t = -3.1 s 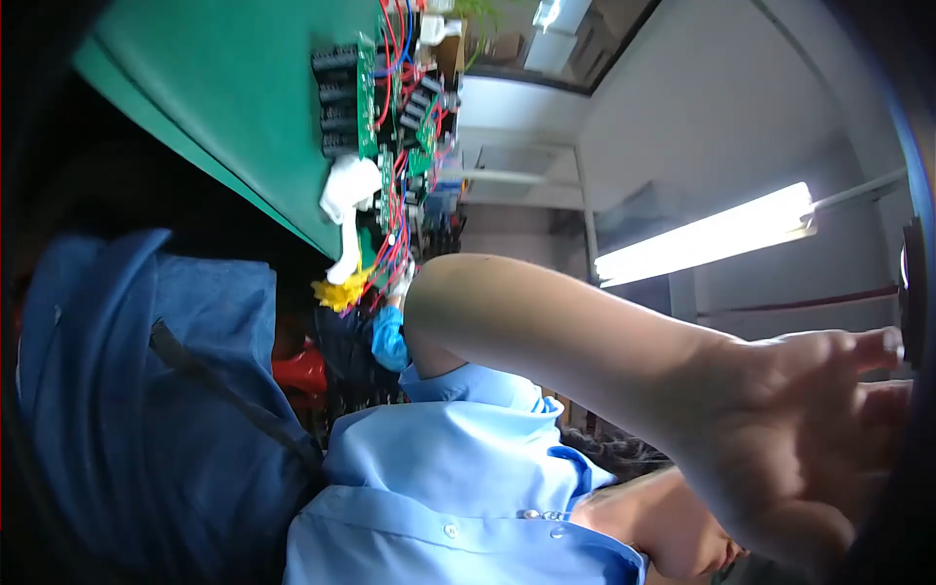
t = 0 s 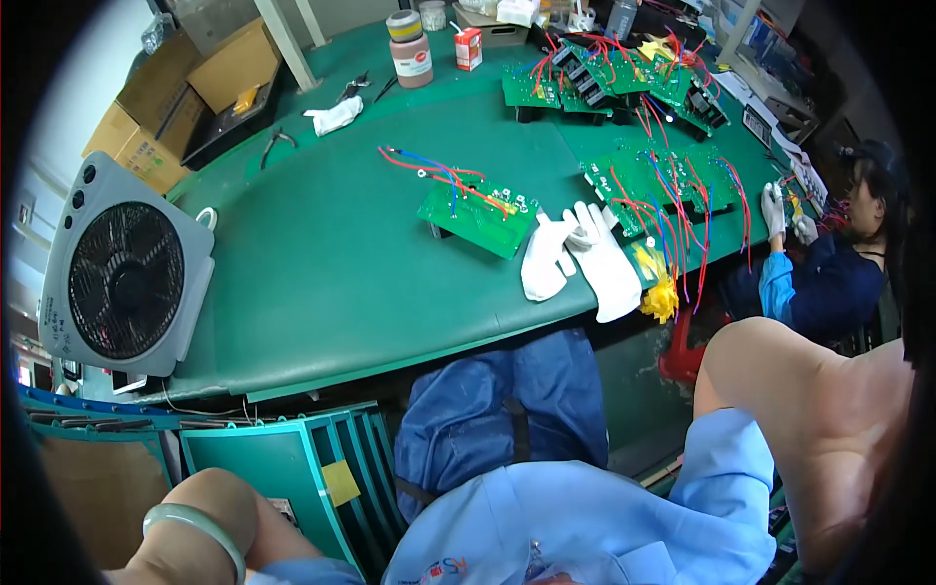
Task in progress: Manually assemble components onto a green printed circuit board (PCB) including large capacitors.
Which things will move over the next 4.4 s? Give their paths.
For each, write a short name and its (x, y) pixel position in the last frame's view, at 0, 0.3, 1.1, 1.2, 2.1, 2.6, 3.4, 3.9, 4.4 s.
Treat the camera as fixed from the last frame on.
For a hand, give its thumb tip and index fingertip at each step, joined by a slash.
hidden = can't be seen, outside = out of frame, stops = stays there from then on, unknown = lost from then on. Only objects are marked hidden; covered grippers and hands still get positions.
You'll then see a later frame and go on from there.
right hand: (780, 493)/(818, 484) (778, 504)/(818, 487) (848, 412)/(881, 382) (857, 411)/(889, 380) (581, 538)/(595, 553) (567, 312)/(563, 286) (554, 356)/(557, 347) (565, 345)/(564, 329) (542, 354)/(547, 325)

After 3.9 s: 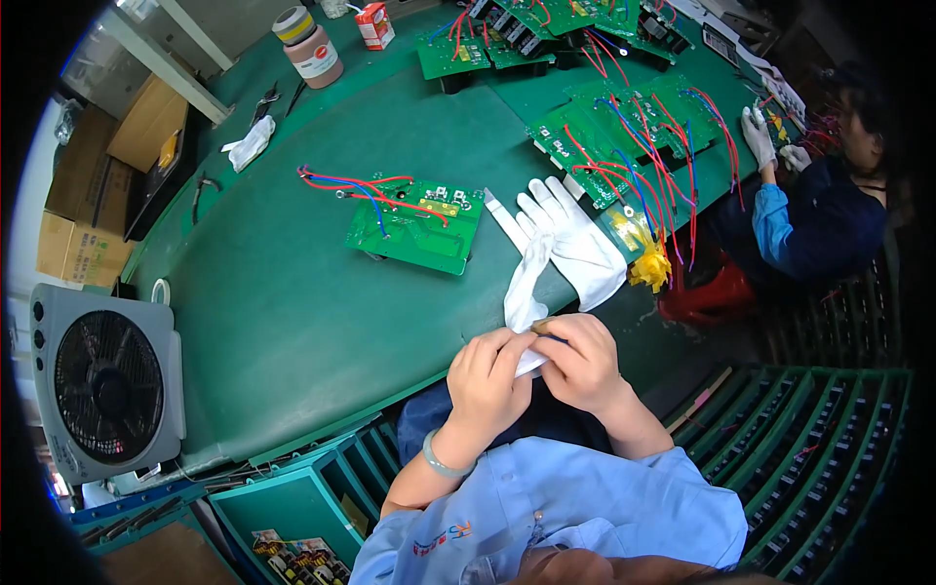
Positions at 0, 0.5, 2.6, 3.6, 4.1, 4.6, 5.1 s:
left hand: (515, 360)/(527, 336) (494, 368)/(490, 353) (455, 341)/(465, 334) (568, 371)/(579, 355) (598, 327)/(605, 305) (592, 341)/(599, 327) (610, 384)/(617, 375)
right hand: (543, 353)/(537, 339) (520, 364)/(519, 332) (442, 461)/(440, 455) (620, 298)/(614, 299) (612, 303)/(610, 302) (608, 311)/(599, 281) (628, 281)/(591, 237)

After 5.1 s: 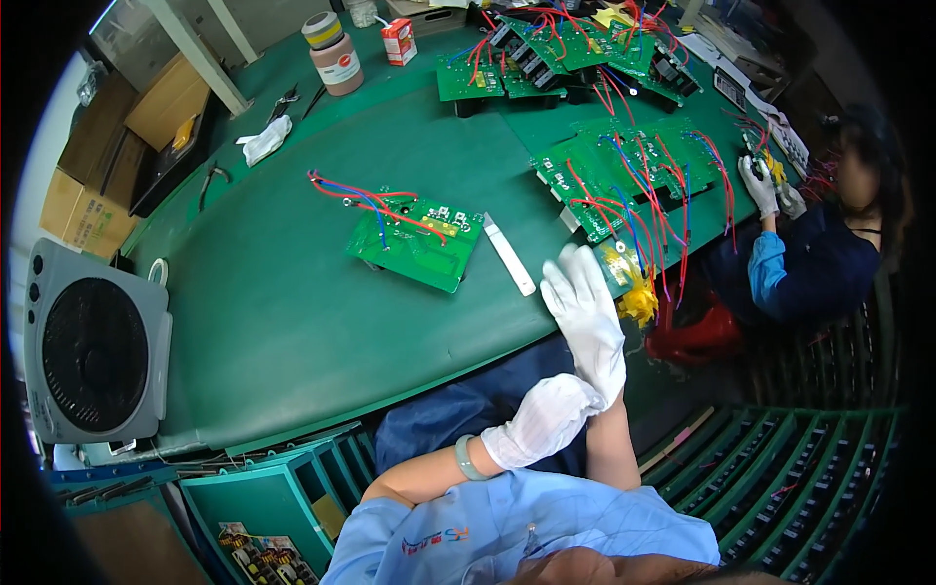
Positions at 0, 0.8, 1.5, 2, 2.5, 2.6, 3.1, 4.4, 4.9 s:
green circuit board with wires and capacitors: (415, 240) (415, 240) (432, 296) (433, 300) (430, 302) (428, 300) (421, 299) (438, 305) (443, 304)
flat blade with white wrapped handle: (509, 254) (499, 240) (527, 310) (499, 330) (493, 331) (488, 325) (521, 280) (545, 294) (555, 279)
strip of yellow tape: (439, 227) (439, 227) (439, 227) (439, 227) (439, 227) (460, 303) (502, 274) hidden hidden
left hand: (588, 411)/(594, 403) (346, 243)/(331, 226) (408, 297)/(399, 255) (418, 294)/(412, 262) (414, 302)/(404, 254) (412, 302)/(402, 255) (407, 302)/(396, 254) (394, 288)/(394, 268) (392, 299)/(406, 270)
right hand: (612, 313)/(580, 269) (500, 256)/(510, 222) (549, 330)/(519, 293) (509, 348)/(513, 306) (500, 346)/(503, 297) (500, 346)/(494, 307) (545, 325)/(535, 282) (523, 298)/(515, 279) (548, 287)/(529, 273)

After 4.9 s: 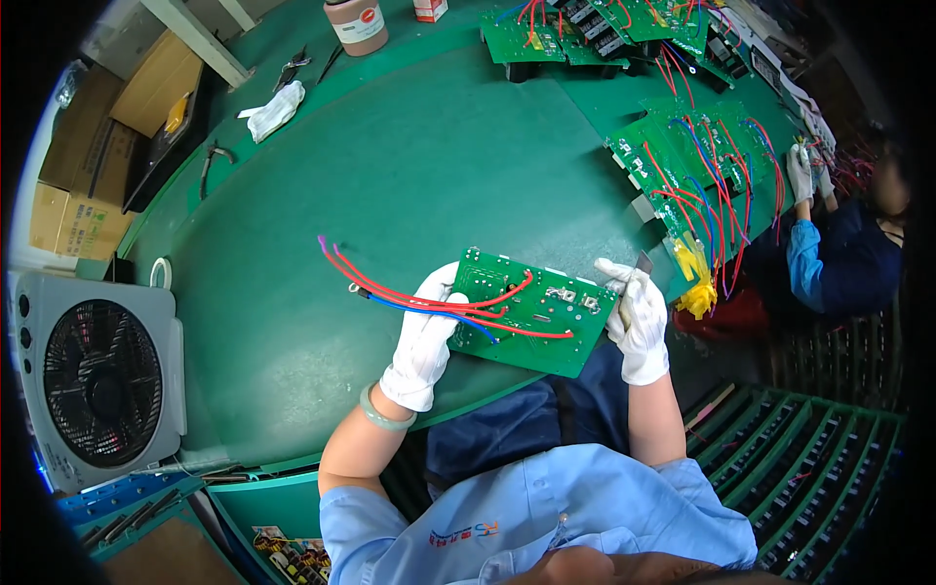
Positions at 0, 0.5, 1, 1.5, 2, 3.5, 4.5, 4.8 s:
green circuit board with wires and capacitors: (529, 312) (527, 306) (526, 302) (527, 303) (527, 283) stops
flat blade with white wrapped handle: (638, 278) (633, 279) (633, 276) (634, 275) (623, 258) (582, 317) (586, 311) (587, 309)
left hand: (463, 302)/(474, 264) (459, 291)/(470, 259) (445, 285)/(464, 260) (426, 276)/(459, 259) (477, 296)/(470, 245) (475, 296)/(462, 259) (480, 304)/(466, 262) (475, 294)/(461, 254)
right hand: (630, 286)/(604, 266) (602, 292)/(591, 269) (606, 286)/(595, 264) (610, 287)/(598, 265) (602, 252)/(615, 216) (560, 328)/(550, 311) (564, 324)/(557, 312) (560, 317)/(553, 304)

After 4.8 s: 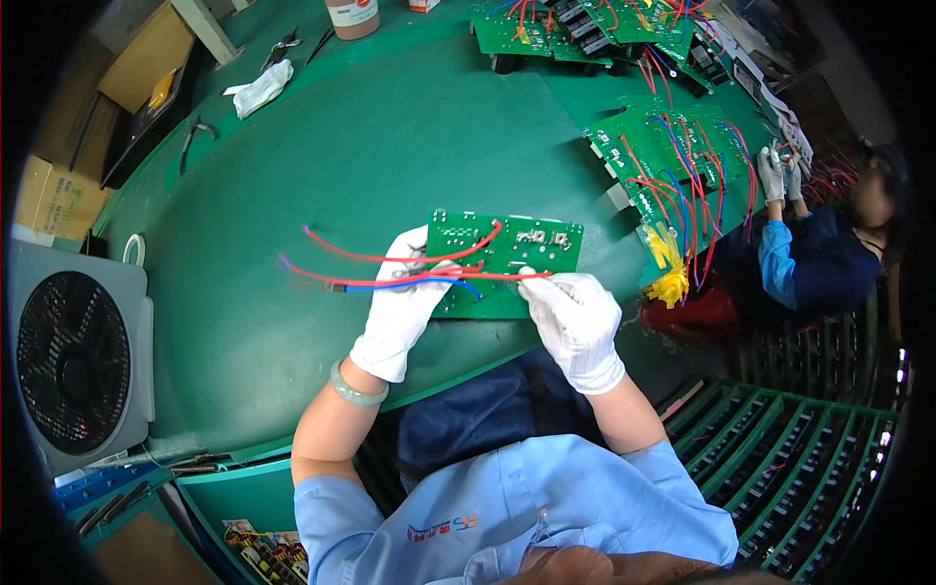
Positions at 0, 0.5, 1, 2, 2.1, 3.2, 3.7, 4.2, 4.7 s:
green circuit board with wires and capacitors: (503, 266) (503, 266) (497, 269) (492, 251) (492, 252) (492, 253) (491, 253) (493, 253) (489, 261)
flat blade with white wrapped handle: (563, 288) (598, 283) (587, 234) (587, 237) (588, 237) (582, 240) (583, 239) (582, 240) (575, 242)
left hand: (452, 271)/(439, 232) (453, 273)/(440, 231) (448, 276)/(435, 231) (413, 249)/(414, 232) (418, 252)/(422, 234) (417, 261)/(426, 262) (407, 270)/(413, 256) (442, 243)/(445, 217) (452, 253)/(440, 193)
right hand: (536, 296)/(529, 282) (588, 284)/(597, 267) (570, 241)/(559, 227) (565, 241)/(559, 223) (567, 240)/(562, 222) (554, 249)/(561, 222) (553, 248)/(565, 217) (551, 250)/(560, 217) (549, 248)/(556, 218)

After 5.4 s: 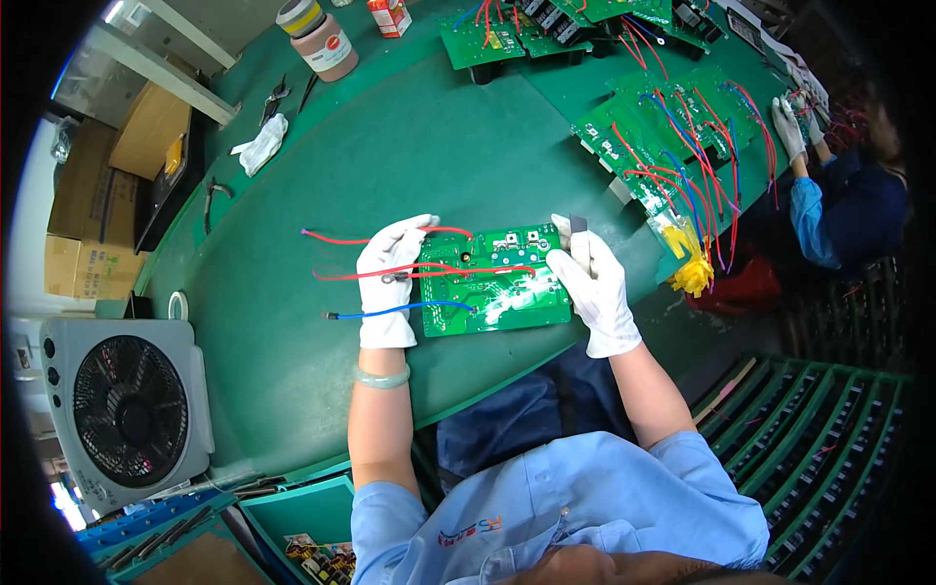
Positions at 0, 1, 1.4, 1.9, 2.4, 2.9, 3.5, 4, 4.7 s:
green circuit board with wires and capacitors: (493, 281) (497, 278) (498, 277) (502, 275) (500, 278) (493, 280) (498, 282) (500, 267) (505, 265)
flat blade with white wrapped handle: (581, 249) (585, 246) (593, 243) (630, 242) (628, 261) (627, 269) (583, 272) (591, 263) (596, 263)
left hand: (420, 234)/(421, 216) (387, 258)/(405, 264) (368, 245)/(411, 250) (401, 280)/(402, 250) (426, 284)/(419, 249) (425, 285)/(422, 251) (429, 290)/(434, 268) (438, 273)/(436, 264) (439, 272)/(439, 266)
right hand: (553, 260)/(556, 228) (557, 257)/(561, 226) (566, 254)/(568, 234) (600, 238)/(608, 213) (594, 261)/(598, 231) (590, 260)/(592, 231) (570, 273)/(562, 244) (566, 265)/(567, 238) (568, 263)/(572, 239)

